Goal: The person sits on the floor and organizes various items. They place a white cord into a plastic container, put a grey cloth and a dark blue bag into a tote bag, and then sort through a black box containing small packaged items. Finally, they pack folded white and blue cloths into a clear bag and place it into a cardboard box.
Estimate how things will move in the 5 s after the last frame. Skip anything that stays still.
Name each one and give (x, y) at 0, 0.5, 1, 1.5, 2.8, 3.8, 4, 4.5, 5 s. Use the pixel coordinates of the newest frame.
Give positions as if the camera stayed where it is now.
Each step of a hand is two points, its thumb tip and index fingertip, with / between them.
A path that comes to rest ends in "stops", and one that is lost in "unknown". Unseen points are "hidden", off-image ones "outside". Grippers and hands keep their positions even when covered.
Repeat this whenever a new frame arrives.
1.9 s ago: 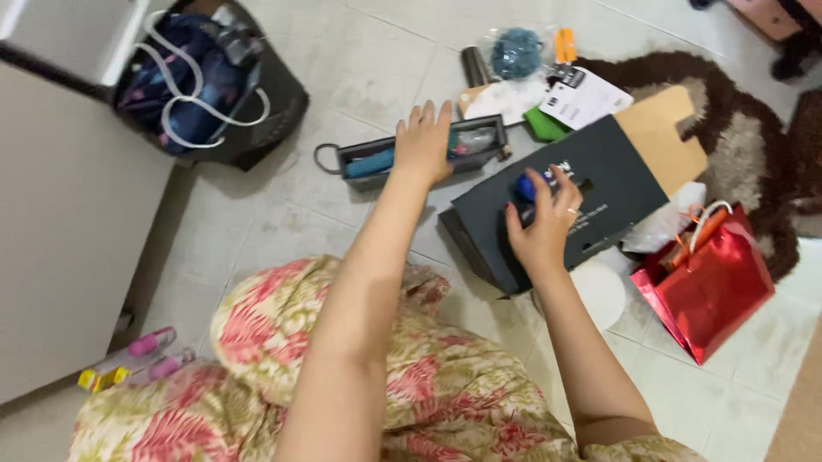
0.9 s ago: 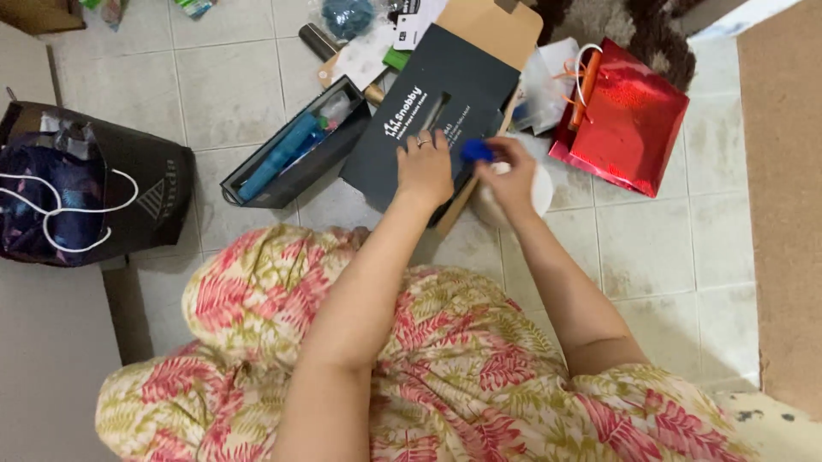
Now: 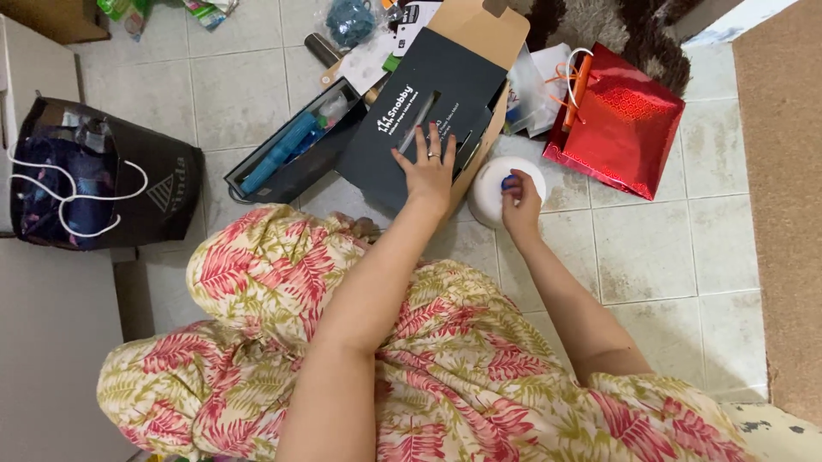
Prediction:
black cardboard box with brown flaps: (426, 118) (444, 127) (427, 131) (411, 150) (431, 149) (419, 149) (424, 151) (406, 157) (391, 173)
navy and yellow mesh pouch: hidden hidden (421, 145) (421, 145) (455, 144) (422, 186) stops
left hand: (441, 182)/(451, 134) (384, 145)/(382, 128) (281, 115)/(277, 115) (352, 171)/(307, 156) (382, 164)/(375, 134) (425, 163)/(417, 146) (370, 128)/(336, 111) (351, 136)/(332, 107) (424, 165)/(386, 117)
right hand: (509, 192)/(511, 172) (491, 185)/(490, 167) (440, 202)/(458, 161) (409, 248)/(404, 245) (439, 167)/(449, 173) (524, 141)/(544, 126) (482, 117)/(494, 103) (457, 153)/(474, 119) (514, 137)/(518, 134)

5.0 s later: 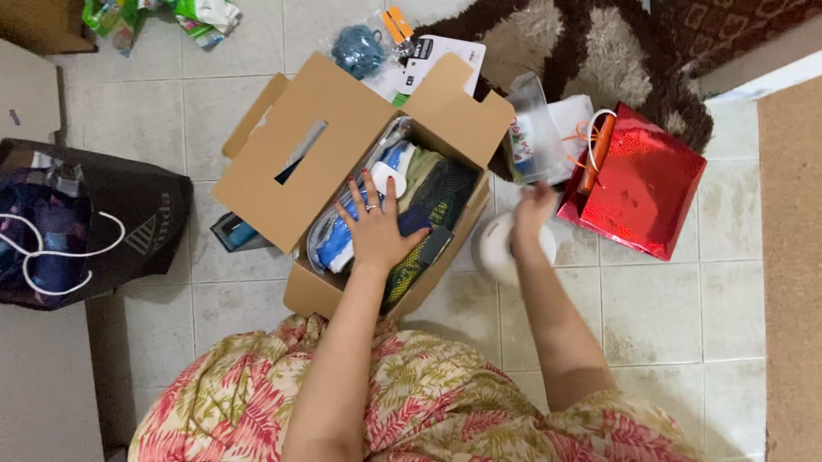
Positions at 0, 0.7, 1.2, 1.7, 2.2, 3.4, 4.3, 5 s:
folded white cloth bundle: (570, 128) (572, 120) (599, 120) (357, 164) (340, 213) (351, 138) (394, 144) (495, 95)
left hand: (427, 233)/(386, 178) (425, 230)/(385, 176) (426, 217)/(386, 170) (339, 212)/(304, 155) (303, 216)/(279, 172) (48, 280)/(0, 277) (52, 315)/(50, 305) (42, 331)/outside
right hand: (528, 186)/(532, 182) (569, 157)/(581, 153) (620, 177)/(607, 142) (463, 155)/(427, 124) (368, 217)/(378, 169) (393, 133)/(372, 115) (430, 144)/(425, 132) (537, 128)/(512, 90)

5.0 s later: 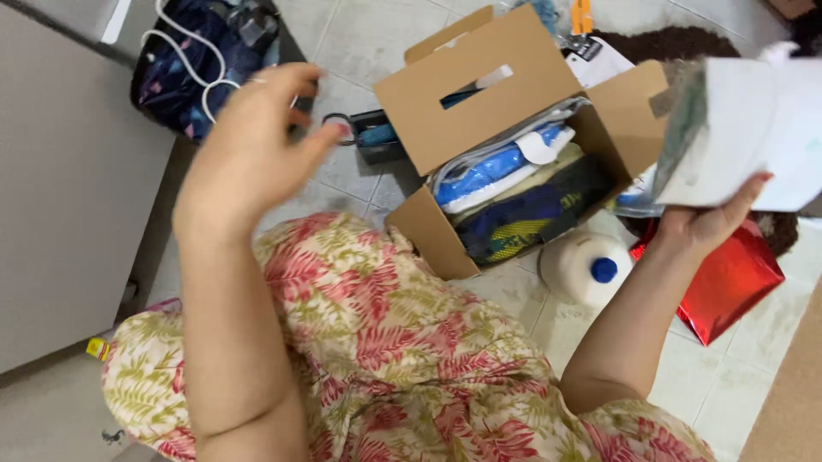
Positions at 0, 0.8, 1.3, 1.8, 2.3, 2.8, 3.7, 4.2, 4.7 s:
folded white cloth bundle: (745, 135) (588, 180) (580, 182) (738, 184) (710, 170) (693, 155) (677, 164) (582, 220) (568, 230)
navy and yellow mesh pouch: (529, 218) (529, 218) (529, 218) (529, 218) (551, 223) (553, 226) stops
left hand: (343, 129)/(319, 72) (547, 183)/(522, 136) (556, 162)/(525, 143) (546, 204)/(529, 194) (535, 242)/(534, 222) (546, 249)/(539, 220) (532, 239)/(515, 173) (525, 235)/(509, 170) (506, 209)/(506, 193)
right hand: (774, 182)/(754, 138) (609, 198)/(641, 195) (608, 214)/(617, 202) (741, 230)/(741, 202) (723, 221)/(742, 204) (713, 199)/(744, 174) (727, 182)/(744, 160) (601, 181)/(593, 170) (545, 185)/(535, 176)

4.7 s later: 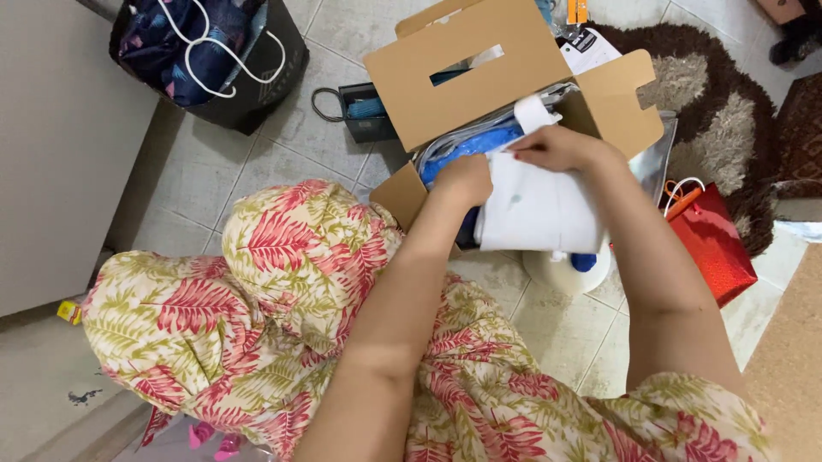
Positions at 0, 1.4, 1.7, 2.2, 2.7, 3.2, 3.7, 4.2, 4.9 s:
folded white cloth bundle: (539, 205) (548, 135) (668, 128) (547, 133) (561, 173) (557, 143) (531, 149) (536, 145) (525, 157)
left hand: (479, 182)/(481, 167) (468, 154)/(468, 152) (531, 204)/(489, 166) (528, 228)/(498, 176) (502, 181)/(492, 181) (528, 218)/(490, 192) (492, 182)/(484, 188) (515, 211)/(508, 204) (530, 218)/(500, 175)
right hand: (519, 161)/(510, 152) (562, 154)/(571, 109) (656, 161)/(682, 121) (574, 138)/(579, 102) (568, 182)/(565, 154) (576, 149)/(571, 133) (558, 139)/(556, 127) (542, 158)/(545, 127) (556, 146)/(554, 125)

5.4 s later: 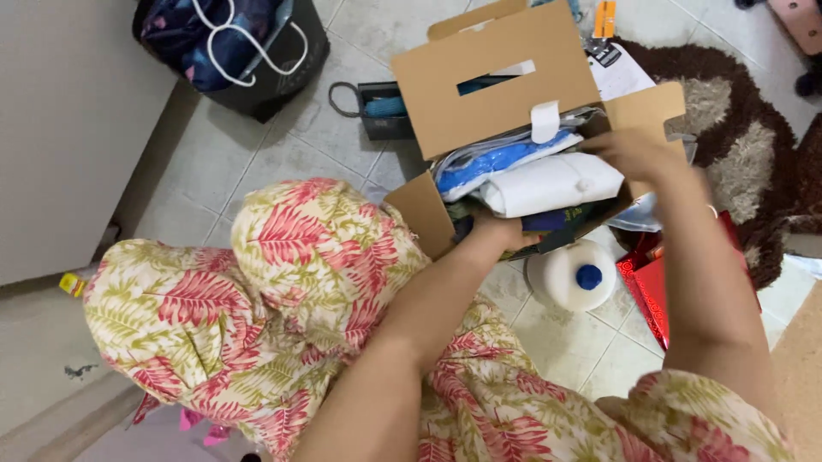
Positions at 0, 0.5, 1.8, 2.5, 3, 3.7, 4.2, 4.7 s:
folded white cloth bundle: (550, 186) (550, 184) (557, 179) (767, 155) (700, 148) (596, 182) (636, 368) (636, 368)
clear zip bag with blue cloths: (495, 157) (495, 157) (495, 157) (604, 133) outside (471, 78) (759, 201) (608, 183)
navy and yellow mesh pouch: (546, 222) (537, 230) (499, 289) stops
left hand: (538, 245)/(518, 188) (533, 250)/(516, 211) (493, 208)/(505, 171) (521, 172)/(525, 168) (541, 153)/(530, 156) (312, 59)/(315, 90) (391, 50)/(422, 34) (467, 86)/(470, 63)
right hand: (591, 149)/(584, 136) (556, 195)/(511, 187) (562, 186)/(560, 151) (757, 209)/(756, 188) (673, 181)/(675, 171) (579, 179)/(632, 170) (596, 190)/(636, 155) (541, 238)/(531, 215)

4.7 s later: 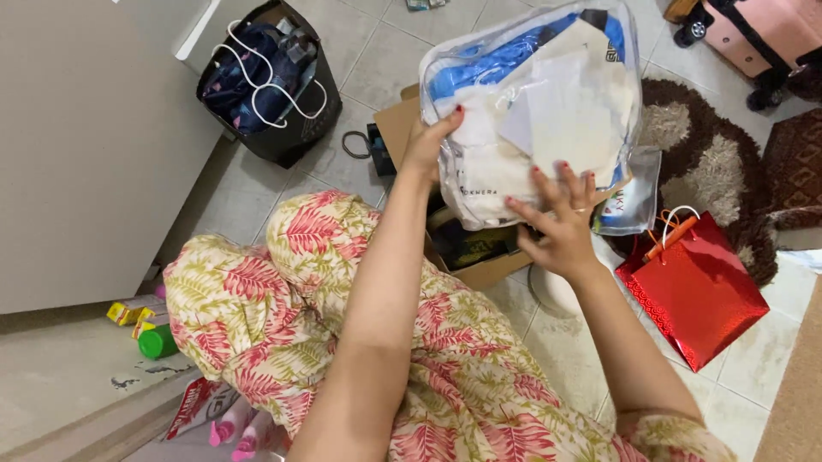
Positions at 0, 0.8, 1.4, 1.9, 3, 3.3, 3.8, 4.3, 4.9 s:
folded white cloth bundle: (555, 205) (555, 205) (555, 205) (555, 205) (551, 172) (571, 188) (728, 136) (522, 64) (519, 121)
clear zip bag with blue cloths: (529, 113) (530, 118) (510, 143) (490, 125) (442, 101) (464, 119) (492, 159) (497, 187) (491, 208)
left hand: (458, 112)/(459, 97) (432, 93)/(433, 83) (492, 226)/(501, 182) (426, 184)/(417, 154) (410, 118)/(408, 107) (405, 94)/(412, 89) (481, 147)/(499, 140) (486, 165)/(493, 153) (505, 172)/(483, 165)
right hand: (530, 223)/(517, 199) (628, 197)/(630, 184) (519, 225)/(522, 216) (603, 94)/(619, 110) (550, 148)/(585, 121) (564, 199)/(587, 177) (701, 189)/(738, 171) (566, 74)/(577, 30) (562, 142)/(543, 94)

